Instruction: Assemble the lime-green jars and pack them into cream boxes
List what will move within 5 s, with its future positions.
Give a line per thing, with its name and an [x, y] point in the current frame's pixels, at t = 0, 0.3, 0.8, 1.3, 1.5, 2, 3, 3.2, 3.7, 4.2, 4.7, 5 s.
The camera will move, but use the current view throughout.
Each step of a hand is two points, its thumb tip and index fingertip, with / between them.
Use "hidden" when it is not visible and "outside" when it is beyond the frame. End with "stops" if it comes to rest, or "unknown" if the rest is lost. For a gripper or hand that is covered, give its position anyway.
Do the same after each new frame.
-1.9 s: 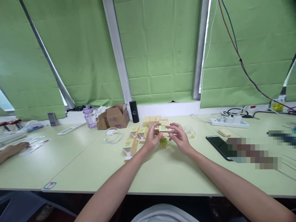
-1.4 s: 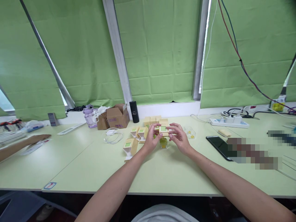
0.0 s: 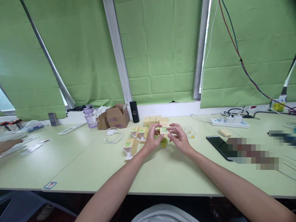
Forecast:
cream box with green label: [164, 129] [164, 129] [164, 129] [164, 128] [164, 128] [164, 128] [163, 128] [162, 127] [163, 122] [158, 123] [155, 125] [159, 129]
lime-green jar: [164, 143] [164, 143] [164, 143] [164, 143] [164, 143] [164, 143] [164, 143] [164, 143] [164, 143] [164, 143] [163, 142] [170, 139]
left hand: [164, 134]/[162, 128] [164, 135]/[161, 128] [163, 134]/[161, 127] [165, 136]/[162, 126] [165, 135]/[162, 126] [165, 134]/[162, 126] [164, 133]/[161, 127] [164, 133]/[161, 126] [162, 131]/[159, 124] [160, 128]/[156, 126] [154, 128]/[152, 123] [158, 134]/[156, 127]
right hand: [168, 134]/[167, 131] [168, 134]/[167, 131] [168, 133]/[167, 131] [168, 134]/[167, 129] [168, 134]/[167, 129] [168, 134]/[167, 130] [168, 134]/[166, 130] [167, 134]/[166, 129] [165, 139]/[163, 127] [166, 142]/[160, 130] [166, 145]/[164, 139] [174, 141]/[171, 137]

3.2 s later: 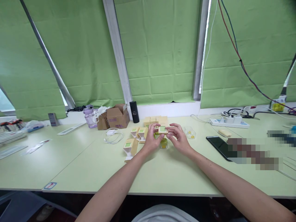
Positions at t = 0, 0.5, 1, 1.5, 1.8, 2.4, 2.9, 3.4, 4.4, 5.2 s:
cream box with green label: [162, 128] [163, 123] [158, 123] [155, 126] [159, 130] [164, 142] [163, 143] [164, 143] stops
lime-green jar: [164, 143] [164, 143] [164, 143] [163, 142] [170, 140] [172, 139] [172, 139] [172, 139] [166, 130] [165, 134]
left hand: [164, 133]/[161, 126] [162, 131]/[159, 124] [160, 128]/[156, 126] [154, 129]/[152, 124] [158, 135]/[156, 127] [161, 140]/[159, 131] [158, 136]/[162, 134] [158, 139]/[161, 130] stops
right hand: [167, 135]/[166, 129] [165, 139]/[163, 127] [167, 143]/[160, 130] [166, 145]/[164, 140] [174, 142]/[171, 137] [176, 141]/[174, 136] [176, 141]/[174, 136] [175, 141]/[173, 137] [169, 132]/[168, 125] [168, 136]/[167, 131]

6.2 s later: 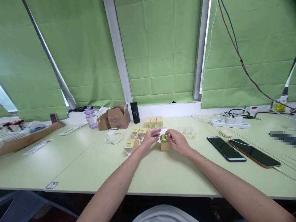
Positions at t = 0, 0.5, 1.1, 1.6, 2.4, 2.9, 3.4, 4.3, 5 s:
left hand: [159, 140]/[162, 130] [159, 140]/[162, 130] [159, 141]/[162, 131] [157, 139]/[162, 131] [161, 138]/[161, 131] [164, 138]/[161, 132] stops
right hand: [168, 136]/[167, 138] [166, 137]/[165, 138] [166, 138]/[164, 140] [173, 134]/[168, 133] [172, 135]/[172, 130] [173, 137]/[172, 130] [173, 138]/[172, 130] [168, 137]/[170, 132] [166, 138]/[168, 133]

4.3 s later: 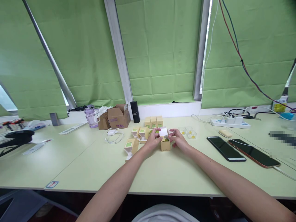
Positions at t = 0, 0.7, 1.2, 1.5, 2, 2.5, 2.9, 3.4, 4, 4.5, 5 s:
right hand: [168, 137]/[170, 131] [166, 137]/[169, 132] [166, 137]/[168, 133] [166, 137]/[168, 133] [169, 136]/[169, 131] [169, 136]/[169, 136] [169, 139]/[169, 138] [169, 141]/[169, 140] [168, 137]/[168, 133] [168, 139]/[168, 133] [170, 143]/[167, 132]

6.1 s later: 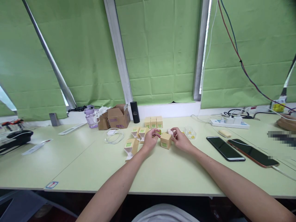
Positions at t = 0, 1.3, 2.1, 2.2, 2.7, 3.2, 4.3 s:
cream box with green label: [166, 141] [166, 140] [166, 124] [166, 124] [166, 124] [165, 123] [164, 121]
left hand: [157, 138]/[160, 132] [152, 133]/[154, 131] [154, 135]/[155, 132] stops
right hand: [172, 138]/[171, 131] [168, 142]/[167, 133] [169, 124]/[168, 120] [169, 125]/[168, 121] [167, 128]/[167, 127] [166, 126]/[165, 124] [167, 124]/[166, 122]

